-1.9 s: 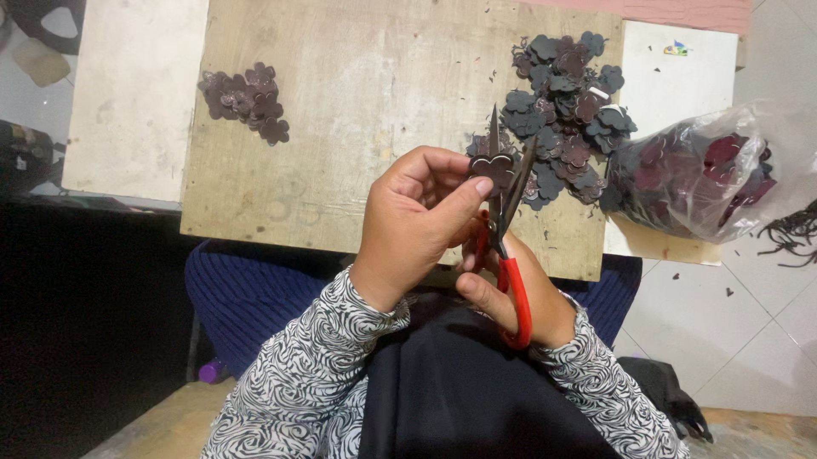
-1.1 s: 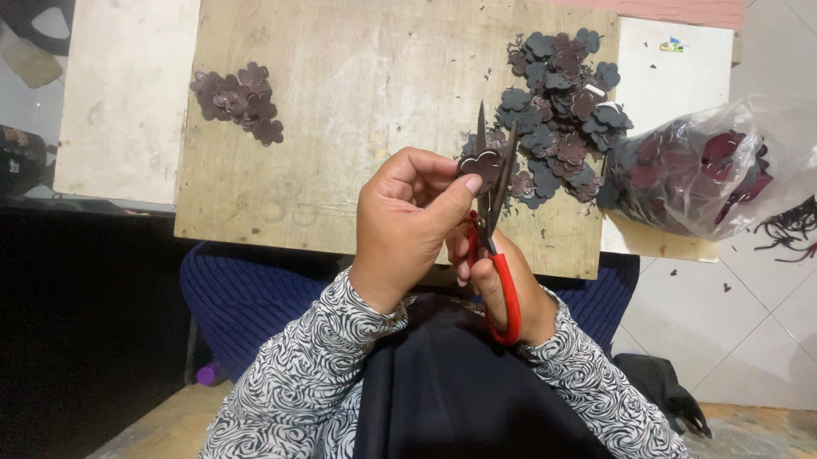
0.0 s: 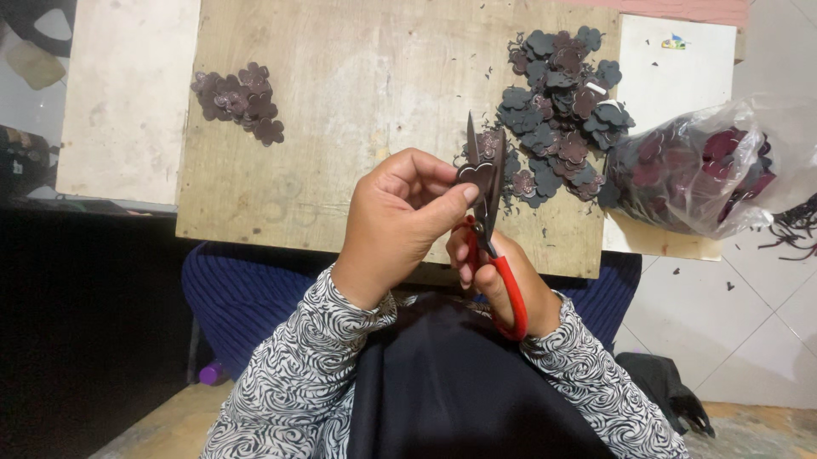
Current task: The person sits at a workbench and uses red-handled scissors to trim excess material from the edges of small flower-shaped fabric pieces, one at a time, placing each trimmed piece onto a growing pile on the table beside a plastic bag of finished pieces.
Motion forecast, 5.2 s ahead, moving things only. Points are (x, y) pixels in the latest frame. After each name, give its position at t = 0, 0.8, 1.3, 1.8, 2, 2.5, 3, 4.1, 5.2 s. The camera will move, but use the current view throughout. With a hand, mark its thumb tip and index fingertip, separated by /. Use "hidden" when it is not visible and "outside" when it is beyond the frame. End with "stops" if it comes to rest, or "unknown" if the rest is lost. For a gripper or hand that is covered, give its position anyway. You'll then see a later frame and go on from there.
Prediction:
dark brown flower-shaped fabric piece: (476, 180) (474, 186) (481, 198) (470, 200) (470, 205) (473, 211) (475, 215) (468, 209) (443, 180)
left hand: (465, 193)/(455, 184) (464, 192)/(460, 180) (468, 203)/(465, 196) (466, 205)/(463, 191) (468, 209)/(462, 202) (467, 211)/(463, 207) (468, 214)/(461, 212) (464, 207)/(460, 202) (444, 188)/(456, 172)
right hand: (489, 275)/(455, 256) (491, 275)/(457, 258) (496, 287)/(447, 239) (491, 283)/(449, 257) (492, 289)/(447, 248) (496, 292)/(441, 245) (499, 292)/(452, 263) (482, 275)/(462, 268) (476, 278)/(445, 231)

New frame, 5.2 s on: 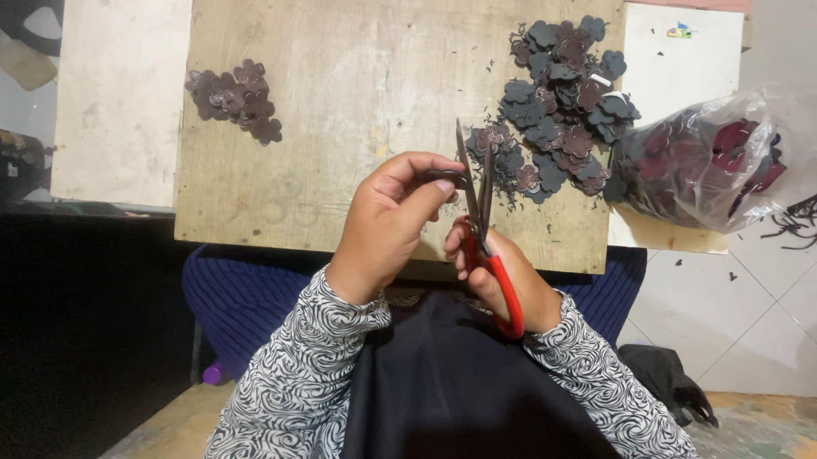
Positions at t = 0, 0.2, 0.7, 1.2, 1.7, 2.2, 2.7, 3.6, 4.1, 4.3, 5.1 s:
dark brown flower-shaped fabric piece: (446, 177) (437, 178) (451, 182) (461, 182) (461, 182) (461, 186) (463, 185) (467, 185) (468, 173) stops
left hand: (447, 185)/(459, 169) (436, 186)/(451, 166) (450, 189)/(442, 160) (453, 189)/(447, 169) (443, 189)/(427, 142) (442, 192)/(422, 142) (443, 190)/(420, 148) (448, 196)/(423, 159) (455, 187)/(429, 166) (460, 187)/(430, 174) (463, 190)/(432, 169)
right hand: (481, 276)/(448, 229) (480, 274)/(447, 230) (478, 280)/(442, 233) (477, 274)/(443, 228) (473, 279)/(439, 255) (471, 282)/(440, 257) (485, 280)/(453, 272) (484, 275)/(452, 267) (479, 284)/(441, 245) (475, 281)/(442, 234) (478, 273)/(453, 252)

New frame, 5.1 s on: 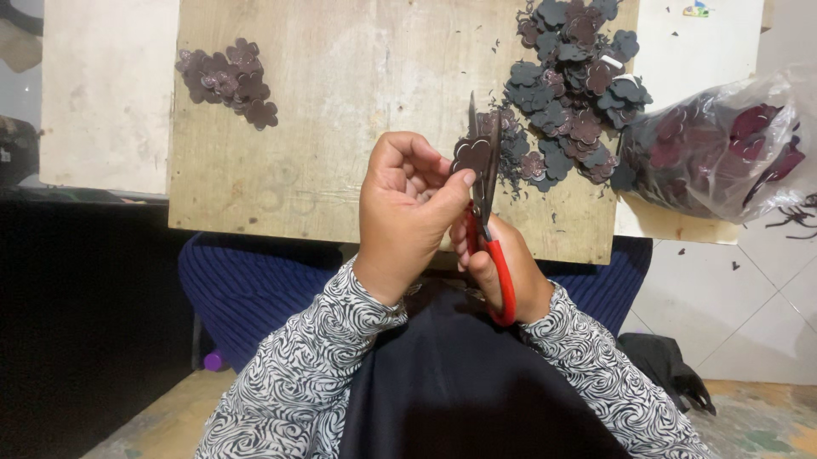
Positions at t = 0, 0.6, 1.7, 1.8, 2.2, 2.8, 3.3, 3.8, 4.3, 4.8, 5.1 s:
dark brown flower-shaped fabric piece: (472, 158) (463, 162) (472, 178) (473, 181) (477, 187) (481, 190) (484, 188) (484, 190) stops
left hand: (467, 178)/(434, 156) (460, 179)/(430, 148) (465, 187)/(461, 168) (466, 191)/(461, 178) (470, 193)/(465, 182) (475, 192)/(465, 197) (473, 193)/(466, 196) (475, 189)/(475, 181) (475, 193)/(474, 195) stops
right hand: (481, 264)/(455, 242) (481, 262)/(459, 251) (493, 277)/(451, 246) (493, 273)/(453, 248) (500, 270)/(448, 229) (494, 267)/(456, 242) (490, 265)/(462, 243) (494, 270)/(457, 245) (492, 278)/(450, 240) (492, 269)/(456, 243) (490, 268)/(459, 247)

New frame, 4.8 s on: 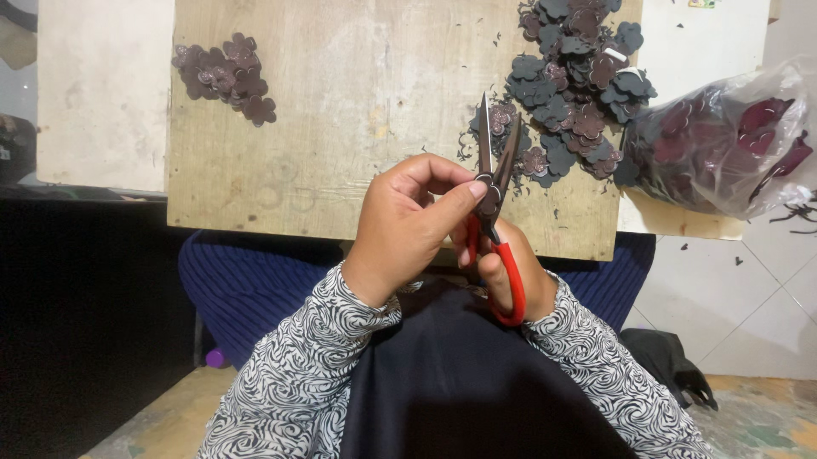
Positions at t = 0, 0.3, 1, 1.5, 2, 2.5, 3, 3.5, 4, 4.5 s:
dark brown flower-shaped fabric piece: (484, 193) (482, 192) (469, 191) (455, 187) (447, 179) (452, 169) (465, 170) (474, 171) stops
left hand: (475, 189)/(473, 188) (471, 188)/(471, 187) (461, 183)/(460, 182) (456, 179)/(453, 175) (447, 173)/(446, 170) (450, 171)/(452, 156) (459, 178)/(446, 144) (464, 181)/(454, 138) (470, 184)/(442, 124) (471, 182)/(441, 125)
right hand: (494, 266)/(457, 240) (492, 265)/(461, 243) (487, 264)/(464, 254) (485, 260)/(467, 255) (480, 255)/(467, 254) (498, 240)/(466, 233) (490, 271)/(447, 230) (488, 276)/(447, 228) (488, 276)/(444, 220) (491, 270)/(445, 229)

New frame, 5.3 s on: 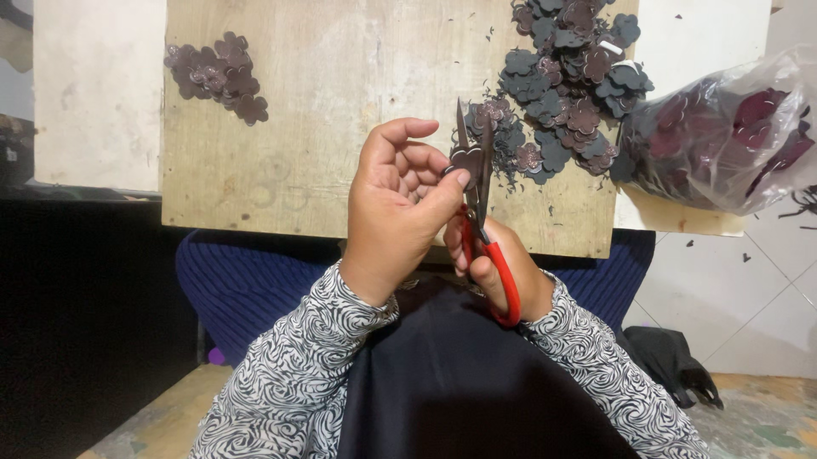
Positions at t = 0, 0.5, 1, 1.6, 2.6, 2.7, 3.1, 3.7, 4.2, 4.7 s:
dark brown flower-shaped fabric piece: (465, 167) (465, 171) (470, 175) (472, 180) (471, 195) (470, 195) (473, 196) (471, 195) (462, 191) (456, 188)
left hand: (461, 178)/(433, 126) (461, 181)/(434, 130) (463, 184)/(451, 150) (466, 184)/(464, 173) (466, 192)/(458, 185) (468, 193)/(457, 188) (468, 194)/(454, 194) (465, 191)/(451, 189) (455, 189)/(444, 182) (452, 185)/(441, 175)
right hand: (483, 267)/(453, 248) (484, 270)/(456, 251) (487, 276)/(444, 244) (494, 281)/(446, 216) (489, 275)/(451, 244) (489, 274)/(450, 241) (483, 268)/(452, 241) (482, 263)/(457, 248) (481, 262)/(459, 250) (499, 256)/(463, 242)

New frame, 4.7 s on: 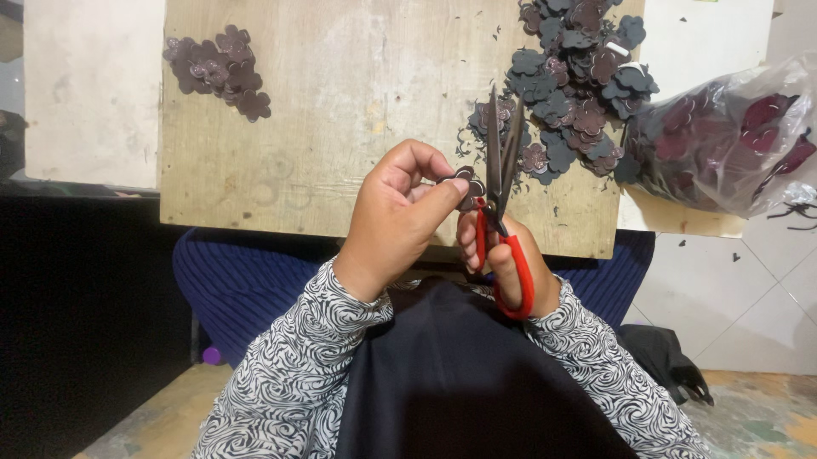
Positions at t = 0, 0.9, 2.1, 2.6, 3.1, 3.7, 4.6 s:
red-handled scissors: (495, 217) (491, 227) (471, 233) (470, 232) (469, 230) (470, 232) (467, 238)
dark brown flower-shaped fabric piece: (462, 187) (453, 168) (446, 167) (446, 166) (444, 168) (439, 166) (434, 176)
left hand: (458, 185)/(447, 175) (452, 175)/(461, 158) (439, 181)/(416, 154) (441, 181)/(415, 154) (438, 182)/(413, 155) (433, 182)/(405, 143) (425, 188)/(391, 149)
right hand: (506, 256)/(466, 241) (493, 280)/(447, 225) (472, 292)/(434, 235) (473, 289)/(437, 242) (471, 287)/(435, 236) (476, 286)/(446, 256) (473, 285)/(456, 269)

